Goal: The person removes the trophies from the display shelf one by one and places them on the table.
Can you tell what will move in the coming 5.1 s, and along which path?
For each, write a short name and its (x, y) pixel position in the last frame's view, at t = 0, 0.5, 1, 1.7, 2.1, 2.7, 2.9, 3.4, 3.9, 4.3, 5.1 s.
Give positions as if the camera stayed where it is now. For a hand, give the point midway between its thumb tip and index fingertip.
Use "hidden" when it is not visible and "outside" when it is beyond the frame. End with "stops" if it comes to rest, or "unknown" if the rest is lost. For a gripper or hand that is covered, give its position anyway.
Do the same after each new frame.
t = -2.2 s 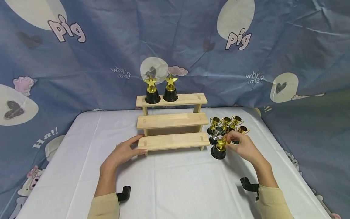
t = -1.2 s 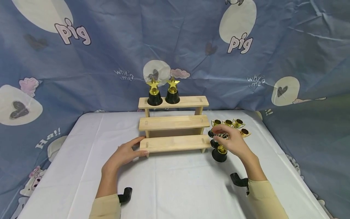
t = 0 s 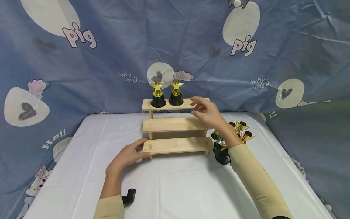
gold star trophy with black base: (176, 95) (176, 95) (176, 95) (176, 94) (176, 95) (178, 96) (180, 98) (186, 101) (196, 102) (205, 108) (225, 122)
right hand: (187, 106) (182, 96) (177, 87) (171, 83) (173, 84) (177, 86) (178, 87) (184, 91) (194, 92) (204, 97) (225, 111)

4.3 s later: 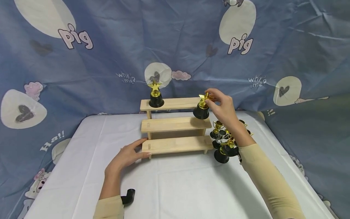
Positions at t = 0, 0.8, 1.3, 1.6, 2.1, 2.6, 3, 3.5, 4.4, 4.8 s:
gold star trophy with black base: (203, 107) (223, 121) (232, 127) (239, 132) (246, 136) (248, 140) (242, 148) (239, 151) stops
right hand: (201, 96) (223, 110) (234, 117) (241, 121) (248, 126) (249, 131) (242, 138) (239, 143) (232, 132) (216, 121)

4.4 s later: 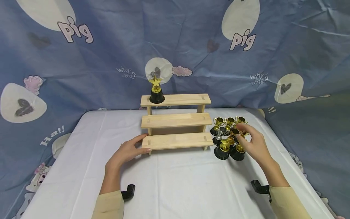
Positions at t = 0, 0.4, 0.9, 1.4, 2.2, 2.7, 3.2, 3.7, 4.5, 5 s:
gold star trophy with black base: (157, 92) (157, 92) (157, 92) (157, 92) (157, 92) (156, 92) (158, 93) (158, 97) (168, 104) (175, 110)
right hand: (232, 130) (216, 118) (198, 108) (182, 96) (159, 85) (151, 82) (152, 84) (152, 85) (163, 91) (171, 98)

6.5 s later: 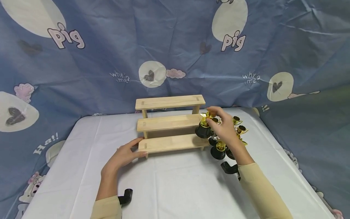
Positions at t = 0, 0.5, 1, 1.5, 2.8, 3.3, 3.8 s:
gold star trophy with black base: (205, 126) (220, 125) (236, 125) (248, 128) (252, 140) (249, 143) (249, 145)
right hand: (203, 114) (220, 114) (239, 113) (252, 116) (254, 129) (250, 134) (250, 137)

